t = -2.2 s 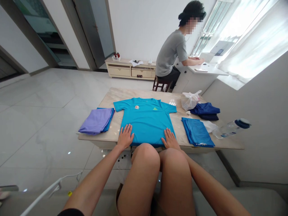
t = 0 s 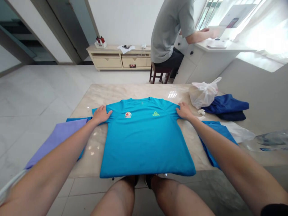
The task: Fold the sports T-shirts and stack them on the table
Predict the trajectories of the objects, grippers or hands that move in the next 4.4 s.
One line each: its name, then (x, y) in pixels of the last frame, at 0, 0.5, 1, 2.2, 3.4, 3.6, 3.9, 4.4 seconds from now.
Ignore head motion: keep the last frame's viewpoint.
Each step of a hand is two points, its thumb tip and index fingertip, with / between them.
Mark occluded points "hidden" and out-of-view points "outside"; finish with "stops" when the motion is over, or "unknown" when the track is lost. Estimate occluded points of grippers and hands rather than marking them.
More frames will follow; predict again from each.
turquoise sports T-shirt: (145, 136) (146, 135) (145, 134) (146, 134) (146, 135) (146, 133) (143, 112) (143, 121)
left hand: (111, 111)/(106, 106) (102, 113)/(97, 112) (102, 108)/(99, 106) (134, 113)/(133, 111) (124, 106)/(119, 104) (126, 100)/(120, 100) (121, 77)/(114, 79) (113, 127)/(116, 126)
right hand: (176, 108)/(178, 104) (180, 108)/(183, 110) (180, 102)/(183, 104) (151, 118)/(152, 117) (157, 106)/(161, 101) (154, 98)/(159, 96) (160, 77)/(163, 76) (174, 120)/(170, 121)

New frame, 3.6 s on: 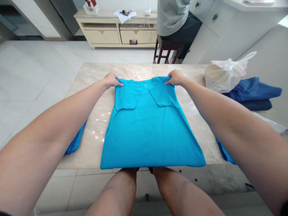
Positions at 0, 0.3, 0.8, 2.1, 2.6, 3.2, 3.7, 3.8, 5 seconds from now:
turquoise sports T-shirt: (148, 121) (146, 99) (146, 109) (146, 110) (147, 132) (145, 136) (145, 134) stops
left hand: (126, 84)/(118, 83) (117, 49)/(109, 52) (111, 115)/(114, 115) (113, 131)/(119, 121) (108, 156)/(112, 147) (126, 116)/(127, 109) (129, 117)/(129, 109) stops
right hand: (160, 81)/(166, 79) (170, 51)/(175, 49) (184, 109)/(179, 109) (173, 126)/(169, 115) (181, 150)/(176, 139) (182, 106)/(180, 105) (187, 105)/(184, 105) (186, 105)/(184, 104) (186, 101)/(184, 100)

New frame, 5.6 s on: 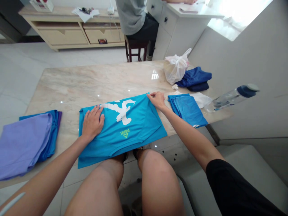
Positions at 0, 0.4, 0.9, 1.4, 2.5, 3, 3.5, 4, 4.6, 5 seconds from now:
left hand: (103, 115)/(104, 107) (103, 114)/(103, 106) (105, 125)/(100, 114) (82, 127)/(85, 124) (75, 114)/(79, 114) (67, 113)/(71, 113) (77, 112)/(77, 115) (93, 114)/(87, 107) outside/(82, 185) outside
right hand: (148, 95)/(150, 97) (149, 96)/(151, 100) (145, 100)/(147, 93) (156, 113)/(156, 107) (116, 122)/(114, 114) (118, 121)/(116, 113) (118, 121)/(116, 114) (137, 105)/(140, 97) (156, 161)/(151, 142) outside/(167, 209)

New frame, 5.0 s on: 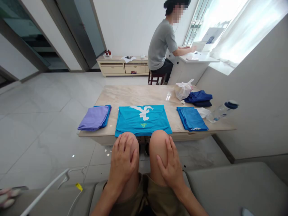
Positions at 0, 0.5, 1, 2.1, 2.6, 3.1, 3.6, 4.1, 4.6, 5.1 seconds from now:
turquoise sports T-shirt: (143, 120) (143, 120) (143, 120) (143, 120) (143, 120) (144, 119) (133, 121) (134, 124) (133, 123) (131, 124)
left hand: (133, 149)/(134, 137) (131, 150)/(131, 137) (129, 150)/(130, 137) (113, 155)/(110, 145) (170, 127)/(165, 126) (167, 127)/(166, 126) (138, 123)/(138, 123) (129, 128)/(127, 128) (123, 128)/(122, 128) (118, 130)/(116, 130)
right hand: (160, 156)/(168, 139) (161, 154)/(169, 139) (161, 155)/(168, 139) (183, 162)/(191, 149) (180, 112)/(177, 113) unknown

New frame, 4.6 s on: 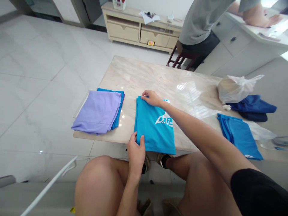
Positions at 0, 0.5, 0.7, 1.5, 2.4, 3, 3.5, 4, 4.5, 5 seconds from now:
turquoise sports T-shirt: (154, 125) (150, 125) (151, 125) (147, 125) (147, 123) (147, 124) (159, 112) (178, 118) (161, 125) (163, 127)
left hand: (142, 135)/(140, 132) (137, 138)/(131, 134) (135, 139)/(131, 135) (136, 116)/(133, 109) (132, 115)/(131, 109) (138, 115)/(132, 120) (143, 100)/(137, 105) (156, 91)/(143, 102) (144, 107)/(142, 111) (147, 125)/(143, 132)
right hand: (142, 97)/(142, 96) (137, 96)/(136, 96) (139, 99)/(139, 99) (157, 101)/(158, 100) (157, 106)/(155, 101) (157, 121)/(164, 125) (184, 110)/(181, 112) (214, 111)/(214, 117) (180, 117)/(182, 119) (174, 128)/(177, 130)

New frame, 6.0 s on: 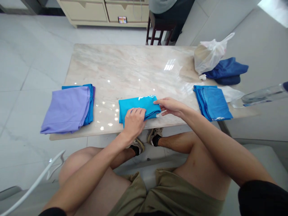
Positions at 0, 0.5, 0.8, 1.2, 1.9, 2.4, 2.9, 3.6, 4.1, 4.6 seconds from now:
turquoise sports T-shirt: (139, 110) (144, 109) (138, 106) (136, 99) (137, 107) (136, 111) (137, 111) (137, 111) (138, 110) hidden
left hand: (145, 118)/(147, 111) (140, 104)/(142, 102) (124, 107)/(123, 109) (117, 85)/(117, 86) (115, 111)/(118, 111) (116, 117)/(119, 119) (134, 107)/(134, 97) (115, 121)/(111, 123) (136, 108)/(128, 109) unknown
right hand: (150, 102)/(155, 107) (150, 106)/(143, 99) (155, 95)/(145, 94) (151, 84)/(148, 82) (153, 103)/(150, 104) (153, 113)/(152, 116) (140, 106)/(135, 99) (168, 107)/(167, 104) (174, 94)/(169, 93) (181, 101)/(175, 102)

